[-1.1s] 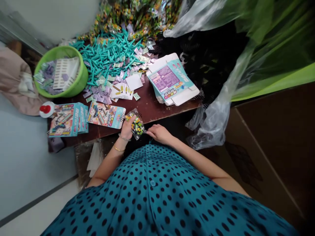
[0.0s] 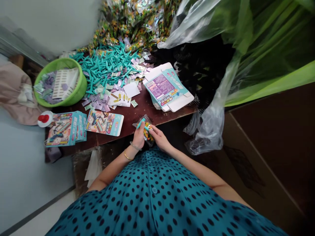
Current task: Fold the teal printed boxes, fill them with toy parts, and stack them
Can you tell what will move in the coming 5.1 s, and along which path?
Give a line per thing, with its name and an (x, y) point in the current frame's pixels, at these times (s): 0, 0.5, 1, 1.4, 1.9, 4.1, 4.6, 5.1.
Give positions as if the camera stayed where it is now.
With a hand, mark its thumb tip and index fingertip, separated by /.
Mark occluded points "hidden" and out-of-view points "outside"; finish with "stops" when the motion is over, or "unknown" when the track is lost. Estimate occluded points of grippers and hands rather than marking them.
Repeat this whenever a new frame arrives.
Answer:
teal printed box: (105, 123) (105, 123) (107, 121) (109, 125) (114, 123) (126, 119) (124, 108) (117, 106)
clear bag of colorful toy parts: (146, 130) (154, 128) (153, 129) (146, 136) (133, 132) hidden hidden hidden
teal T-shaped toy tool: (142, 124) (152, 121) (151, 122) (141, 130) (126, 128) hidden hidden hidden
left hand: (144, 121)/(147, 123) (127, 137)/(124, 127) (102, 129)/(104, 122) (100, 132)/(103, 123) (119, 133)/(119, 123) (103, 113)/(116, 112) (117, 109)/(113, 100) (111, 106)/(107, 99)
right hand: (149, 129)/(145, 124) (156, 126)/(153, 123) (156, 127)/(153, 124) (148, 133)/(143, 127) (133, 129)/(128, 126) (134, 108)/(132, 106) (136, 103)/(132, 95) (127, 99)/(122, 100)

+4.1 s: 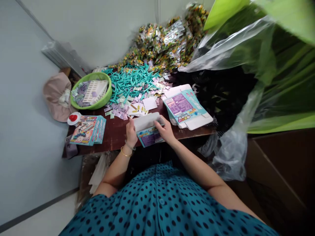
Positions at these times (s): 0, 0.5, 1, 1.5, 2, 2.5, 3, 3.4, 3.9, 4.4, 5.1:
teal printed box: (149, 130) (149, 120) (142, 117) (140, 118) (139, 117) (142, 118) (81, 128) (82, 124) stops
teal printed box: (186, 107) (186, 107) (186, 107) (186, 107) (186, 107) (186, 107) (186, 107) (184, 108) (153, 123) (147, 144) (152, 155)
left hand: (128, 122)/(137, 122) (141, 120)/(137, 111) (134, 117)/(131, 109) (132, 114)/(134, 111) (131, 120)/(132, 116) (139, 130)/(134, 124) (98, 133)/(92, 127) (166, 155)/(169, 148) (142, 138)/(144, 128) (141, 140)/(134, 133) (142, 139)/(143, 137)
right hand: (156, 121)/(154, 119) (159, 118)/(155, 109) (149, 112)/(144, 113) (140, 112)/(134, 109) (141, 115)/(136, 112) (149, 123)/(147, 110) (161, 146)/(156, 140) (174, 122)/(178, 114) (158, 142)/(154, 134) (149, 139)/(147, 134) (164, 139)/(160, 138)

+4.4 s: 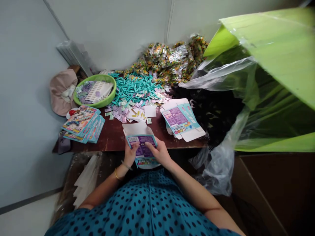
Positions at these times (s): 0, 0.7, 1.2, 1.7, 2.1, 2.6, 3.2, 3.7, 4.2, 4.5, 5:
teal printed box: (143, 147) (147, 159) (146, 159) (148, 159) (147, 161) (131, 134) (122, 129) (120, 133) (119, 135) (124, 141) (125, 139)
small pale green packet: (149, 121) (149, 121) (149, 121) (149, 121) (149, 121) (149, 121) (150, 133) (149, 138) hidden hidden hidden
white square card: (150, 111) (150, 111) (150, 111) (150, 111) (150, 111) (150, 111) (150, 111) (150, 111) (150, 111) (152, 120) (160, 142)
left hand: (137, 142)/(132, 135) (138, 142)/(139, 141) (140, 139)/(144, 137) (136, 138)/(140, 134) (141, 144)/(141, 144) (103, 132)/(102, 126) (136, 150)/(135, 137) (112, 135)/(116, 133) (110, 144)/(114, 138) (119, 147)/(124, 140) (119, 141)/(122, 137)
right hand: (146, 143)/(144, 138) (159, 145)/(156, 144) (150, 139)/(148, 137) (150, 141)/(146, 139) (151, 149)/(145, 144) (139, 150)/(137, 137) (147, 144)/(148, 135) (153, 141)/(149, 138) (145, 118)/(141, 115) (147, 128)/(150, 120) (162, 143)/(160, 144)

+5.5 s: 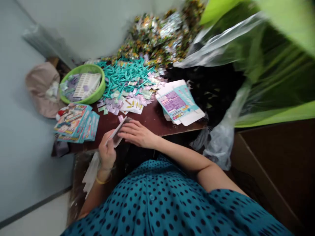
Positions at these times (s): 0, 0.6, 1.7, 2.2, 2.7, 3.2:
teal printed box: (118, 132) (114, 124) stops
black perforated toy plate: hidden hidden (120, 136) (120, 132) (124, 130) (146, 145)
teal T-shaped toy tool: hidden hidden hidden (140, 99) (153, 120) (153, 119)
left hand: (111, 138)/(115, 131) (134, 137)/(130, 128) (121, 131)/(125, 130) (122, 130)/(124, 131) (129, 131)/(132, 129) (148, 145)/(149, 144)
right hand: (129, 139)/(120, 135) (206, 94)/(207, 92) (140, 86)/(138, 84) (149, 104)/(142, 101) (159, 123)/(157, 120) (158, 122)/(157, 118)

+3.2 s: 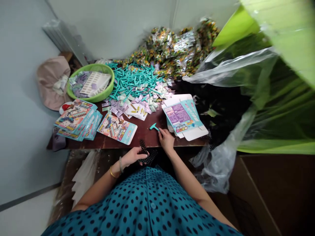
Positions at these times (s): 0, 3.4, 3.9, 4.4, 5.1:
black perforated toy plate: (146, 155) hidden hidden hidden (121, 129)

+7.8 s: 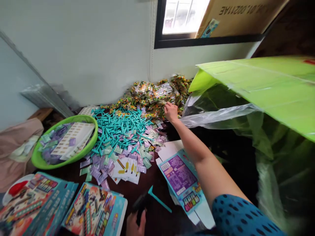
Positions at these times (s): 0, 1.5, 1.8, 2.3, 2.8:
black perforated toy plate: (140, 205) (145, 206) (144, 207) (130, 235) outside
clear bag of colorful toy parts: (165, 110) (163, 148) stops
left hand: (145, 211)/(146, 211) (145, 211)/(147, 212) (145, 212)/(148, 212) (133, 224)/(134, 218) outside
right hand: (165, 108)/(164, 107) (157, 221)/(152, 206) (156, 221)/(151, 206) (156, 220)/(153, 205) (137, 210)/(133, 203)

